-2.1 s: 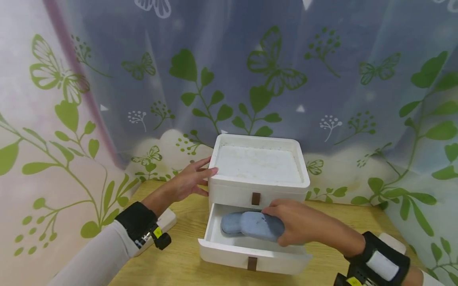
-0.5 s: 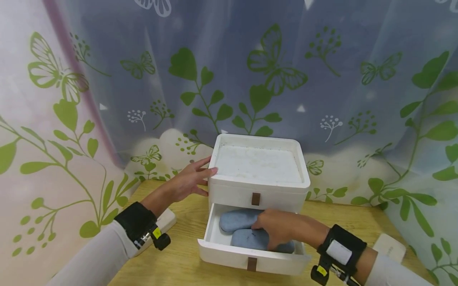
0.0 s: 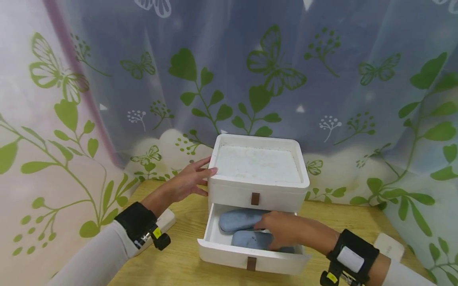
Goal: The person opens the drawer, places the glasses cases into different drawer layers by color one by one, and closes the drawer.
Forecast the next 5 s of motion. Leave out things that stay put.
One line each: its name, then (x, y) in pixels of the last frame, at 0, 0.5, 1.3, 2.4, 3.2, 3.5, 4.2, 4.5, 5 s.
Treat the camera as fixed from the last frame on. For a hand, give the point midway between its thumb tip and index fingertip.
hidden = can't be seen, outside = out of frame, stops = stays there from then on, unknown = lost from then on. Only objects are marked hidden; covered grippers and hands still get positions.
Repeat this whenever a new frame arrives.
blue glasses case: (263, 242) (263, 243) (263, 243) (263, 243) (262, 235) (263, 230) hidden hidden hidden
white middle drawer with brown tab: (253, 257) (253, 257) (253, 257) (253, 258) (253, 249) (253, 242) (254, 224) (254, 221) (254, 217)
right hand: (260, 237) (261, 235) (260, 277) (248, 267) (248, 257) (249, 250) (250, 231) (250, 227) (250, 223)

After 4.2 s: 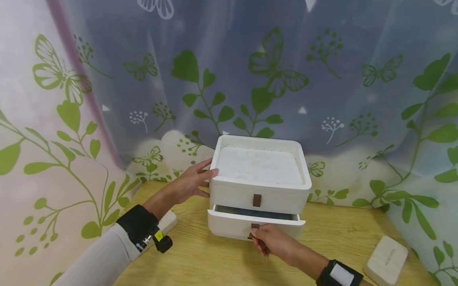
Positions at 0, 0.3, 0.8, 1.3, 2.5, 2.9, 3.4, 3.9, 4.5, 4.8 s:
white middle drawer with brown tab: (255, 226) (255, 223) (256, 219) stops
right hand: (252, 232) (252, 229) (252, 224) (251, 221) (253, 234) (250, 238) (251, 235) (252, 234) (254, 241) (253, 244)

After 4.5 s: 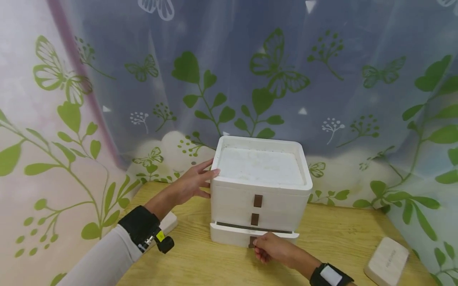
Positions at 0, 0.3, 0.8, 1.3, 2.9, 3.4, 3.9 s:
white bottom drawer with brown tab: (253, 239) (253, 243) (253, 250) (253, 257) hidden hidden (251, 276)
right hand: (254, 242) (254, 245) (254, 253) (254, 261) unknown

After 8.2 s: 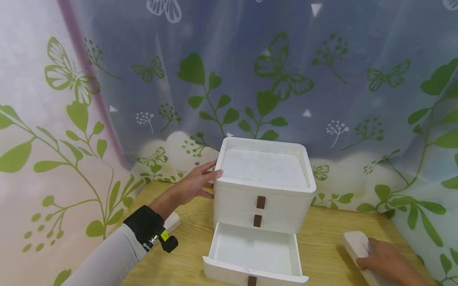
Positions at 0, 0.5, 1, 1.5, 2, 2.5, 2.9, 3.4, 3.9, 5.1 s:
beige glasses case: (365, 257) (344, 254) (324, 253) (299, 248) (283, 242) (265, 244) (260, 248) (259, 248) (258, 245) (258, 244)
right hand: (360, 248) (335, 242) (318, 244) (292, 240) (277, 240) (262, 239) (256, 244) (256, 245) (253, 239) (301, 173)

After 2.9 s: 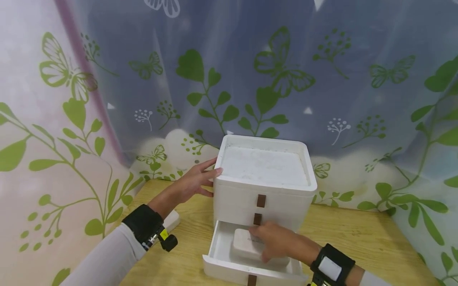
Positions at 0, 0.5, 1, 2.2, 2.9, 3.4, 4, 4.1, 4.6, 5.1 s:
left hand: (221, 163) (221, 163) (221, 163) (222, 163) (222, 163) (214, 164) (185, 197) (181, 202) (169, 221) (166, 225)
right hand: (256, 242) (256, 244) (253, 237) (302, 171) (304, 177) stops

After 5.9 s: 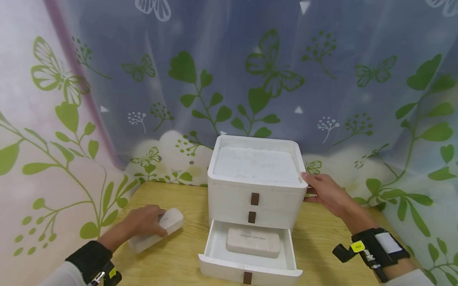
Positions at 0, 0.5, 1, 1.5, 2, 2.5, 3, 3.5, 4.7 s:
beige glasses case: (157, 230) (171, 235) (182, 234) (208, 231) (225, 237) (238, 242) (240, 251) (245, 250) (245, 253)
left hand: (169, 222) (185, 226) (197, 223) (219, 223) (235, 229) (247, 236) (244, 245) (251, 246) (250, 249)

